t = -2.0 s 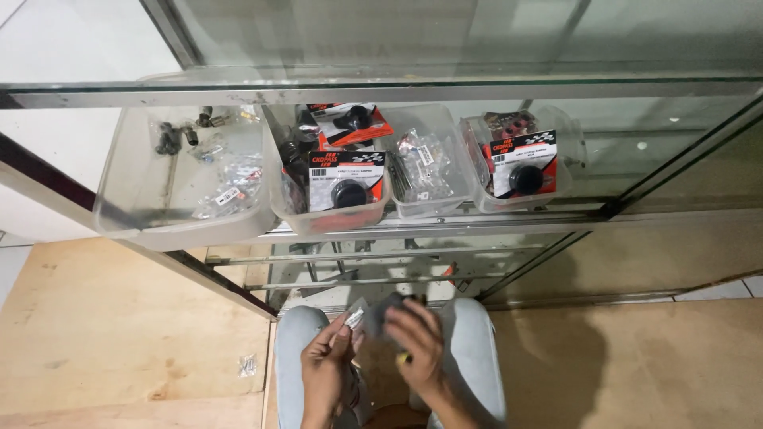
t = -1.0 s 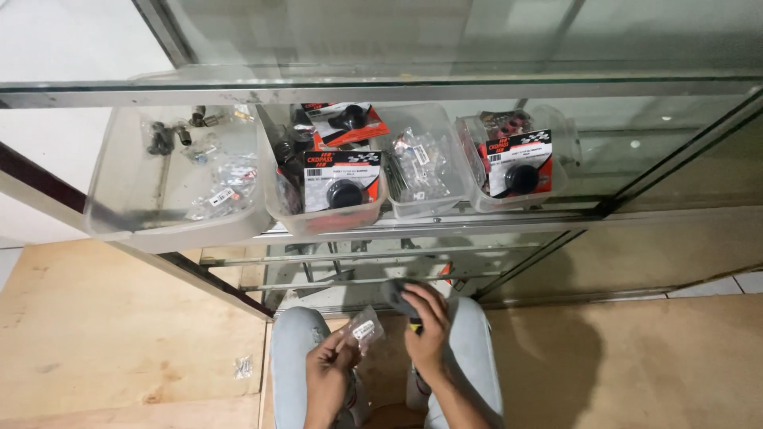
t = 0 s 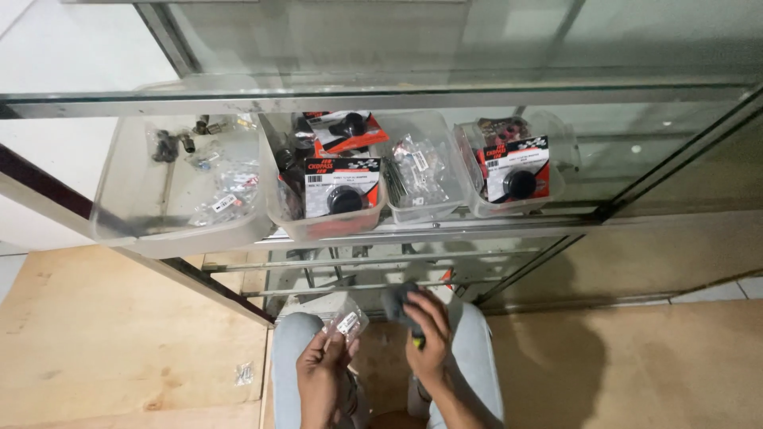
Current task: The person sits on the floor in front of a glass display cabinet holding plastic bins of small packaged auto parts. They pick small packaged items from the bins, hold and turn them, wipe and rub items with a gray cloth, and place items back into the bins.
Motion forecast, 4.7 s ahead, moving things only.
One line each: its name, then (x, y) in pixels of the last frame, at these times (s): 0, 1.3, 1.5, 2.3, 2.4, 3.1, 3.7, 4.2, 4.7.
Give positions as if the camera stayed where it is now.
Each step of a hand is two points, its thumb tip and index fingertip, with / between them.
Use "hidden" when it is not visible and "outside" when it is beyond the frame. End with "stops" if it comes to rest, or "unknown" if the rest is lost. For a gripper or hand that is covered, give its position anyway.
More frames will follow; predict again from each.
gray cloth with yellow trim: (402, 305) (375, 320) (402, 306) (396, 307) (405, 304) (377, 325) (386, 315) stops
small clear packet with white label: (347, 322) (360, 341) (364, 331) (376, 330) (372, 328) (362, 336) (353, 317) (364, 325) (363, 322)
left hand: (337, 334)/(344, 321) (359, 347)/(365, 326) (353, 342)/(360, 329) (361, 337)/(370, 323) (359, 335)/(368, 323) (364, 332)/(371, 319) (343, 326)/(351, 316) (354, 334)/(362, 322) (350, 337)/(358, 321)
right hand: (409, 324)/(402, 308) (383, 337)/(375, 330) (411, 323)/(402, 305) (397, 325)/(393, 310) (407, 321)/(406, 305) (392, 344)/(380, 330) (402, 335)/(389, 322) stops

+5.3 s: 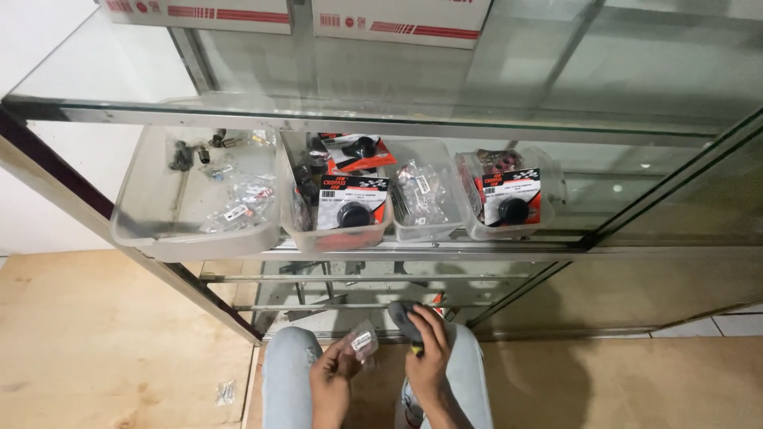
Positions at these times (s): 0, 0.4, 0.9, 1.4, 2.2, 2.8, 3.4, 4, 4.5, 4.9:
gray cloth with yellow trim: (404, 321) (393, 324) (396, 325) (383, 327) (366, 350) (357, 351) (382, 376) (393, 363) (366, 362) (364, 365)
small clear packet with white label: (361, 342) (362, 343) (349, 337) (357, 340) (348, 339) (358, 344) (371, 350) (353, 344) (333, 334) (322, 334)
left hand: (350, 349)/(357, 337) (349, 355)/(356, 338) (336, 344)/(345, 334) (345, 351)/(352, 336) (346, 355)/(353, 335) (344, 354)/(348, 339) (355, 351)/(362, 341) (337, 338)/(352, 332) (316, 329)/(333, 326) (310, 329)/(325, 331)
right hand: (413, 348)/(406, 319) (401, 350)/(392, 326) (404, 346)/(394, 325) (393, 348)/(381, 326) (389, 368)/(379, 347) (378, 370)/(365, 355) (397, 382)/(379, 328) (403, 373)/(386, 350) (380, 374)/(366, 367) (379, 375)/(370, 373)

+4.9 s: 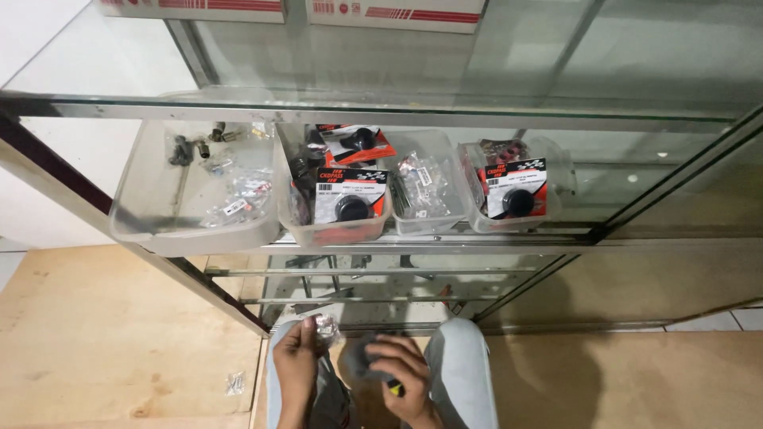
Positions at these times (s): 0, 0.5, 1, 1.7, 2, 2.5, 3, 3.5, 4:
gray cloth with yellow trim: (366, 359) (376, 340) (378, 346) (372, 330) (381, 337) (387, 331) (384, 349) (376, 354) (364, 358)
small clear packet with white label: (325, 327) (334, 324) (344, 322) (350, 335) (351, 326) (353, 331) (391, 293) hidden hidden
left hand: (313, 321)/(329, 324) (319, 318)/(333, 314) (333, 324)/(340, 311) (350, 333)/(357, 321) (336, 328)/(344, 322) (337, 330)/(344, 325) (386, 287)/(387, 274) (439, 169)/(437, 160) (441, 159)/(442, 156)
right hand: (381, 369)/(371, 367) (382, 356)/(377, 350) (390, 356)/(382, 351) (390, 352)/(382, 336) (386, 355)/(381, 348) (391, 352)/(389, 344) (395, 359)/(392, 344) (370, 363)/(381, 352) (362, 366)/(371, 351)

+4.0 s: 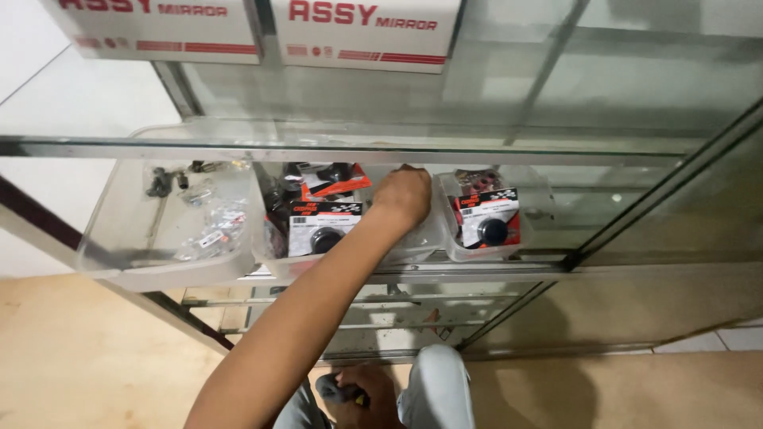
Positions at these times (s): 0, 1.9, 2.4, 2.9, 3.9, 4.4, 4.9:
gray cloth with yellow trim: (339, 390) hidden (378, 373) (369, 364) (319, 414) (322, 398) (323, 400)
clear bag of metal bolts: (160, 182) (164, 196) (294, 397) (320, 370) (323, 391) (323, 383) (323, 375)
left hand: (417, 190)/(418, 187) (137, 192)/(152, 178) (284, 390)/(298, 378) (299, 378)/(315, 352) (313, 405)/(333, 379) (325, 406)/(341, 385) (319, 399)/(335, 374)

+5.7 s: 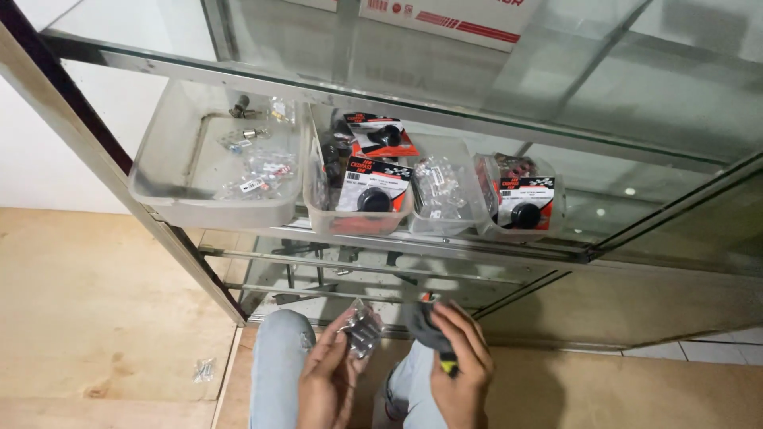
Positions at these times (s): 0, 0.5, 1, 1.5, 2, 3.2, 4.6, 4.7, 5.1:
gray cloth with yellow trim: (427, 330) (408, 343) (413, 346) (426, 373) (400, 378) (397, 393) (389, 361) (378, 396) (394, 365)
clear bag of metal bolts: (360, 330) (358, 331) (369, 347) (366, 348) (369, 350) (362, 349) (362, 375) (365, 356) (356, 370)
left hand: (343, 336)/(357, 313) (342, 332)/(348, 310) (355, 343)/(366, 327) (354, 342)/(367, 326) (360, 347)/(370, 327) (351, 347)/(365, 329) (349, 352)/(369, 359) (345, 345)/(368, 348) (339, 344)/(366, 348)
right hand: (430, 347)/(426, 323) (412, 370)/(399, 344) (421, 369)/(409, 345) (445, 393)/(426, 357) (421, 380)/(406, 351) (420, 393)/(409, 367) (411, 376)/(403, 342) (402, 402)/(392, 372) (417, 378)/(406, 344)

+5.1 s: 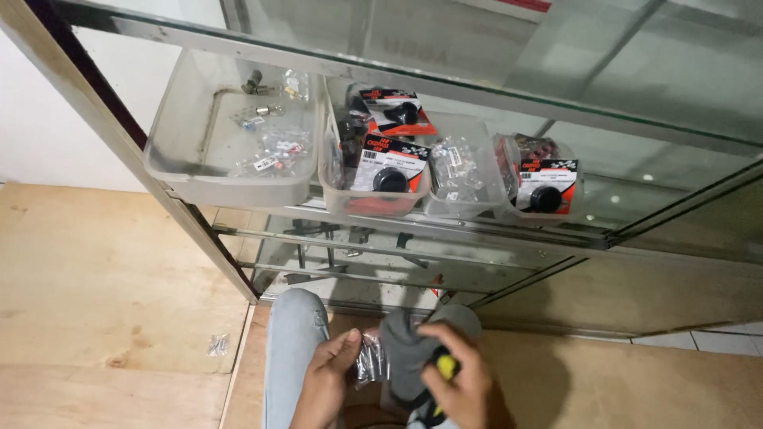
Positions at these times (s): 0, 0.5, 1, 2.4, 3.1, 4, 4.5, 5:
gray cloth with yellow trim: (409, 355) (411, 355) (401, 355) (397, 346) (403, 392) (377, 402) (365, 406) (425, 321)
clear bag of metal bolts: (370, 357) (373, 363) (372, 355) (365, 356) (351, 347) (360, 346) (354, 336) (372, 363)
left hand: (355, 331)/(381, 337) (361, 336)/(384, 340) (364, 330)/(385, 336) (349, 330)/(376, 329) (326, 327)/(357, 326) (339, 333)/(364, 322) (325, 329)/(350, 318) (352, 336)/(371, 349)
right hand: (431, 370)/(422, 336) (430, 372)/(423, 343) (418, 375)/(411, 347) (414, 365)/(407, 330) (427, 396)/(416, 367) (400, 399)/(390, 370) (391, 411)/(382, 381) (432, 347)/(424, 322)

